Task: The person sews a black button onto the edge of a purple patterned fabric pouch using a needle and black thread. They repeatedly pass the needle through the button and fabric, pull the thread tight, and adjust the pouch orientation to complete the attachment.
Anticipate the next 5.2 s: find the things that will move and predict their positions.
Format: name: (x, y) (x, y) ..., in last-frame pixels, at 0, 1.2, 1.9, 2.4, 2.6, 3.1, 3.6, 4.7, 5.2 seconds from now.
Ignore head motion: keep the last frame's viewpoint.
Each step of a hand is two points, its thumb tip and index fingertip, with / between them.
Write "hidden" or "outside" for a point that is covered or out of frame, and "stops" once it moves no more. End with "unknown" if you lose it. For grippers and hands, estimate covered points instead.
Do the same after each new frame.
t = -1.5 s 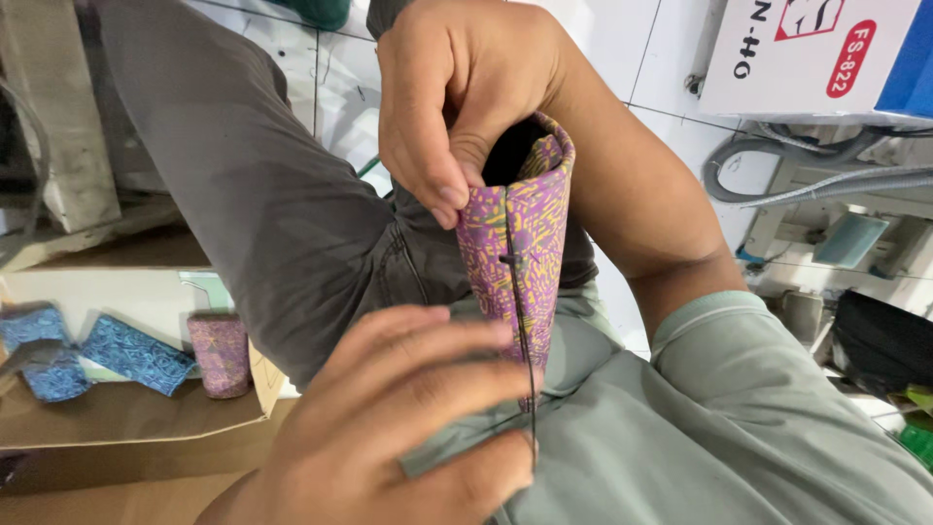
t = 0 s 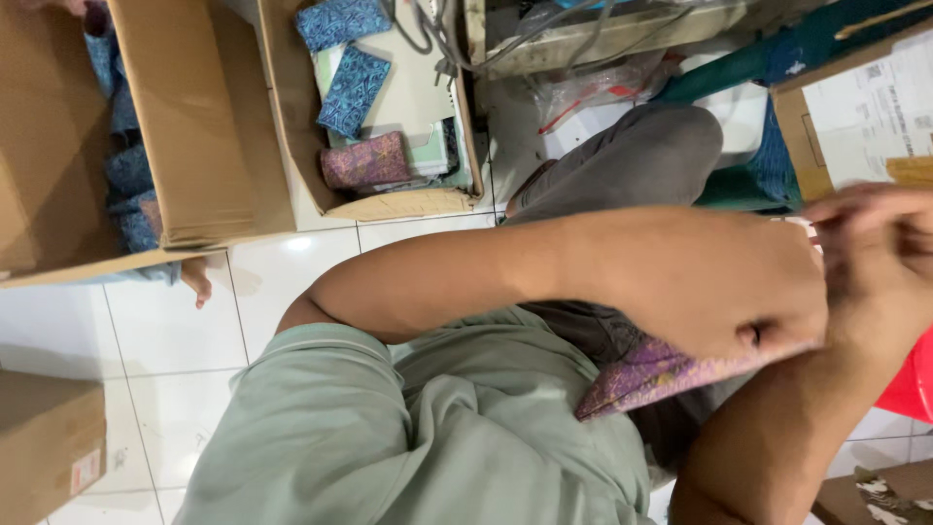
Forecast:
purple patterned fabric pouch: (678, 365) (697, 222) (674, 228) (698, 223) (698, 223) (701, 217) (709, 221) stops
black button: hidden (713, 231) (702, 209) (722, 192) (724, 197) (726, 198) (731, 192) (732, 196) (726, 199)
needle with black thread: hidden (712, 273) (864, 313) (795, 327) (766, 352) (737, 374) (766, 356) (755, 358) (751, 345)
left hand: (743, 338)/(737, 332) (703, 231)/(735, 209) (669, 215)/(706, 202) (685, 201)/(710, 193) (686, 204)/(712, 197) (692, 197)/(719, 189) (691, 193)/(720, 188) (689, 194)/(724, 190) (693, 198)/(731, 191)
right hand: (856, 238)/(849, 250) (751, 316)/(745, 305) outside outside outside outside outside outside outside

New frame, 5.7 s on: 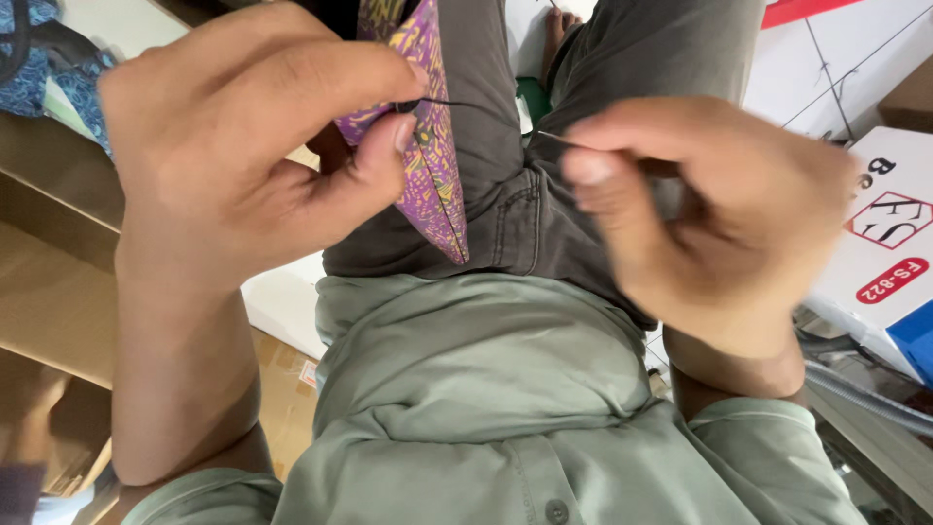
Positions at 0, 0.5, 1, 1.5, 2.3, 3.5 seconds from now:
purple patterned fabric pouch: (415, 131) (419, 126) (429, 120) (437, 118) (468, 190) (480, 193)
black button: (407, 104) (441, 131) (451, 138) (461, 130) hidden hidden
needle with black thread: (551, 137) (442, 134) (451, 138) (466, 138) hidden hidden
left hand: (366, 110)/(384, 82) (387, 133)/(399, 99) (411, 137)/(420, 106) (438, 139)/(409, 92) (506, 297)/(520, 274) (521, 292)/(532, 286)
right hand: (603, 154)/(624, 148) (471, 146)/(490, 150) (486, 154)/(492, 155) (498, 155)/(505, 155) (548, 263)/(562, 262) (559, 271)/(576, 261)

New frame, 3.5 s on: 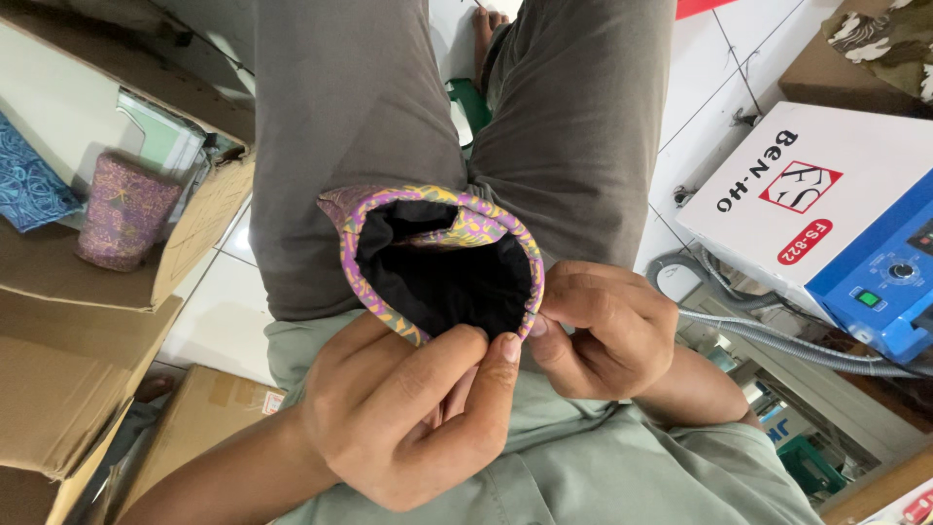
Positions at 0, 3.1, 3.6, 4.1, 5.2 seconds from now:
purple patterned fabric pouch: (440, 262) (512, 326) (514, 320) (504, 306) (466, 298)
left hand: (495, 357)/(507, 356) (501, 342)/(570, 319) (539, 314)/(547, 316) (505, 289)/(516, 283) (473, 249)/(475, 229)

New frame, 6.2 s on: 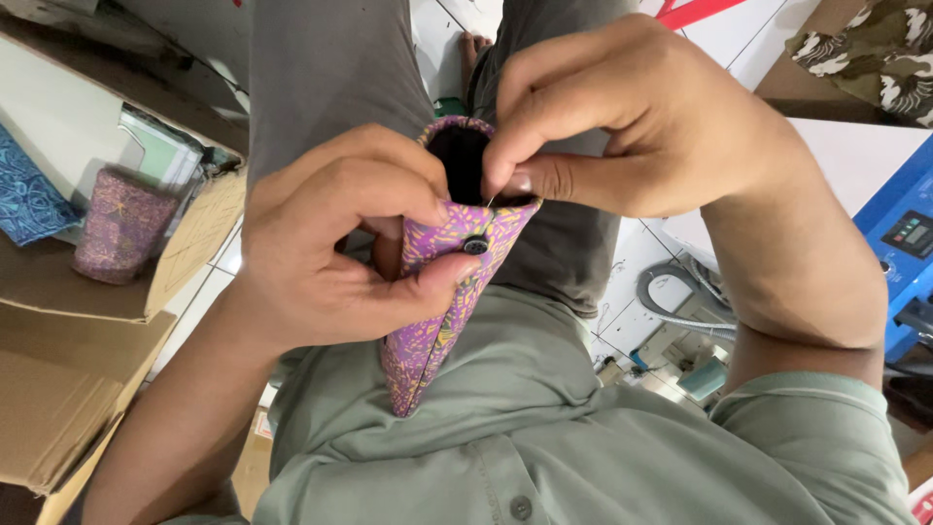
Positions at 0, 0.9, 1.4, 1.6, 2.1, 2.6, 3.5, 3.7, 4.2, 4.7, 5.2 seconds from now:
purple patterned fabric pouch: (449, 274) (452, 279) (454, 278) (453, 273) (454, 272) (445, 275) (420, 258) (419, 259) (435, 267) (446, 267) (448, 267)
black button: (475, 245) (487, 236) (492, 228) (490, 226) (492, 228) (482, 235) (424, 281) (423, 283) (434, 294) stops
left hand: (468, 255)/(433, 205) (479, 236)/(497, 211) (487, 243)/(487, 206) (486, 240)/(455, 178) (493, 248)/(443, 195) (483, 247)/(433, 201) (439, 300)/(386, 254) (435, 299)/(391, 258) (448, 304)/(403, 270) (453, 306)/(409, 269) (450, 308)/(411, 275)
right hand: (512, 187)/(499, 176) (512, 183)/(485, 181) (505, 185)/(485, 182) (508, 189)/(490, 183) (501, 182)/(488, 177) (476, 174)/(478, 183) (483, 255)/(475, 234) (484, 256)/(475, 238) (480, 263)/(478, 246) (489, 258)/(485, 240) (485, 261)/(478, 250)

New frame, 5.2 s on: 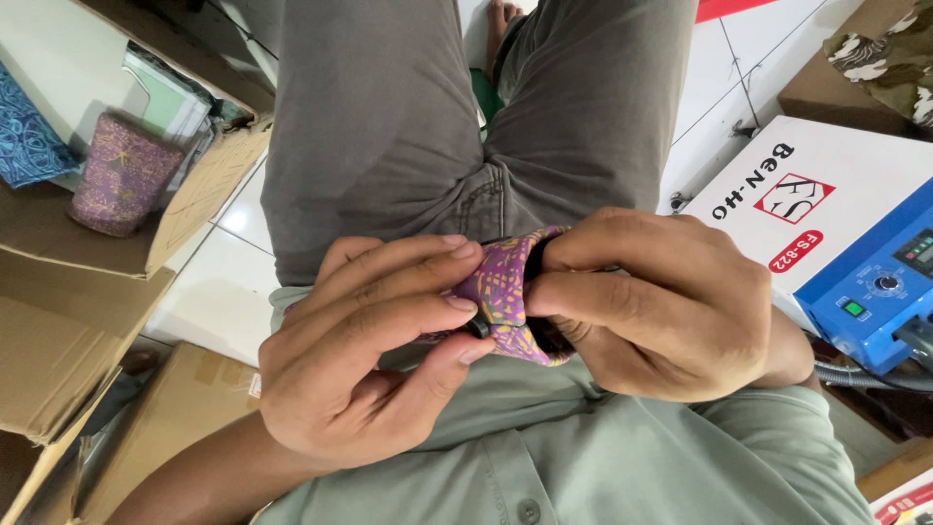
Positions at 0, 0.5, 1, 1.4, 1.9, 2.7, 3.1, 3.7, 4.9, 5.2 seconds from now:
purple patterned fabric pouch: (496, 292) (494, 297) (500, 290) (496, 287) (481, 279) (486, 276) (489, 269) (499, 249) (460, 206) (445, 244)
black button: (478, 327) (473, 332) (489, 325) (497, 326) (495, 306) (499, 306) (512, 282) (528, 245) (478, 124) (450, 143)
needle with black thread: hidden hidden hidden hidden hidden hidden hidden hidden (667, 219) (704, 215)
left hand: (489, 334)/(456, 300) (484, 341)/(451, 299) (502, 338)/(466, 303) (512, 339)/(473, 301) (504, 328)/(467, 292) (513, 328)/(470, 293) (494, 317)/(480, 217) (506, 292)/(485, 203) (476, 198)/(455, 139) (462, 220)/(499, 96)
right hand: (532, 283)/(533, 277) (519, 287)/(514, 287) (540, 294)/(584, 275) (548, 300)/(637, 267) (549, 279)/(592, 246) (542, 257)/(544, 256) (548, 245)/(593, 202) (582, 250)/(584, 199) outside outside

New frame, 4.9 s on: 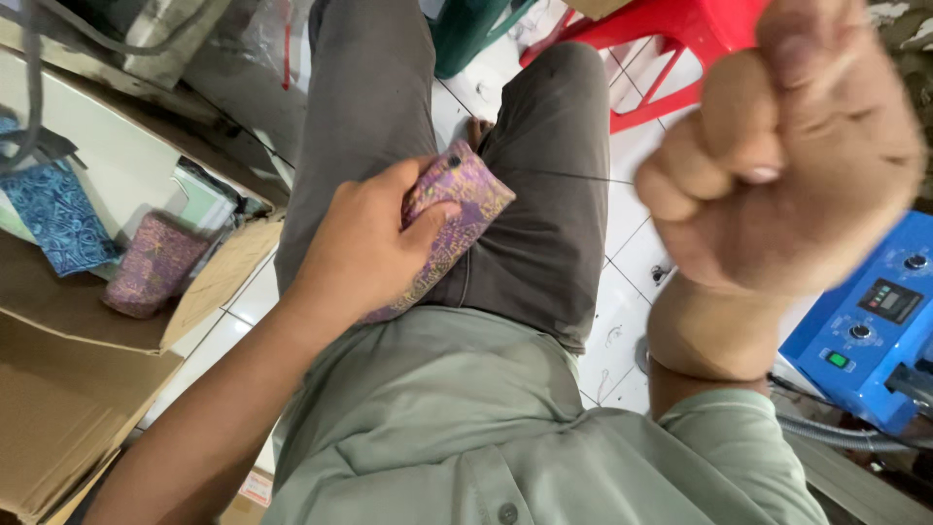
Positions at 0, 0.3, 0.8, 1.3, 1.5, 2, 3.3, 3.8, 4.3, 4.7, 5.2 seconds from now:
purple patterned fabric pouch: (445, 219) (434, 236) (413, 224) (419, 240) (422, 239) (418, 234) (426, 221) (428, 212) (433, 205) (466, 235) (477, 213)
black button: (453, 160) (434, 167) (393, 181) (433, 241) (437, 241) (434, 236) (451, 232) (459, 229) (468, 230) hidden hidden
needle with black thread: (561, 175) (577, 165) (575, 153) (605, 194) (608, 197) (603, 203) (462, 241) (469, 234) (475, 245) hidden hidden
left hand: (455, 209)/(438, 174) (445, 219)/(463, 135) (434, 198)/(386, 155) (418, 240)/(406, 229) (422, 244)/(408, 231) (417, 249)/(405, 225) (433, 240)/(406, 227) (443, 240)/(417, 228) (454, 242)/(438, 226) (501, 295)/(507, 289) (515, 296)/(535, 284)
right hand: (817, 46)/(778, 107) (816, 31)/(763, 72) outside/(824, 113) (870, 37)/(828, 121) (826, 83)/(799, 142) (687, 189)/(702, 193) (480, 264)/(491, 250) (483, 261)/(494, 243) (486, 265)/(505, 248) (526, 304)/(533, 313) (544, 305)/(543, 306)

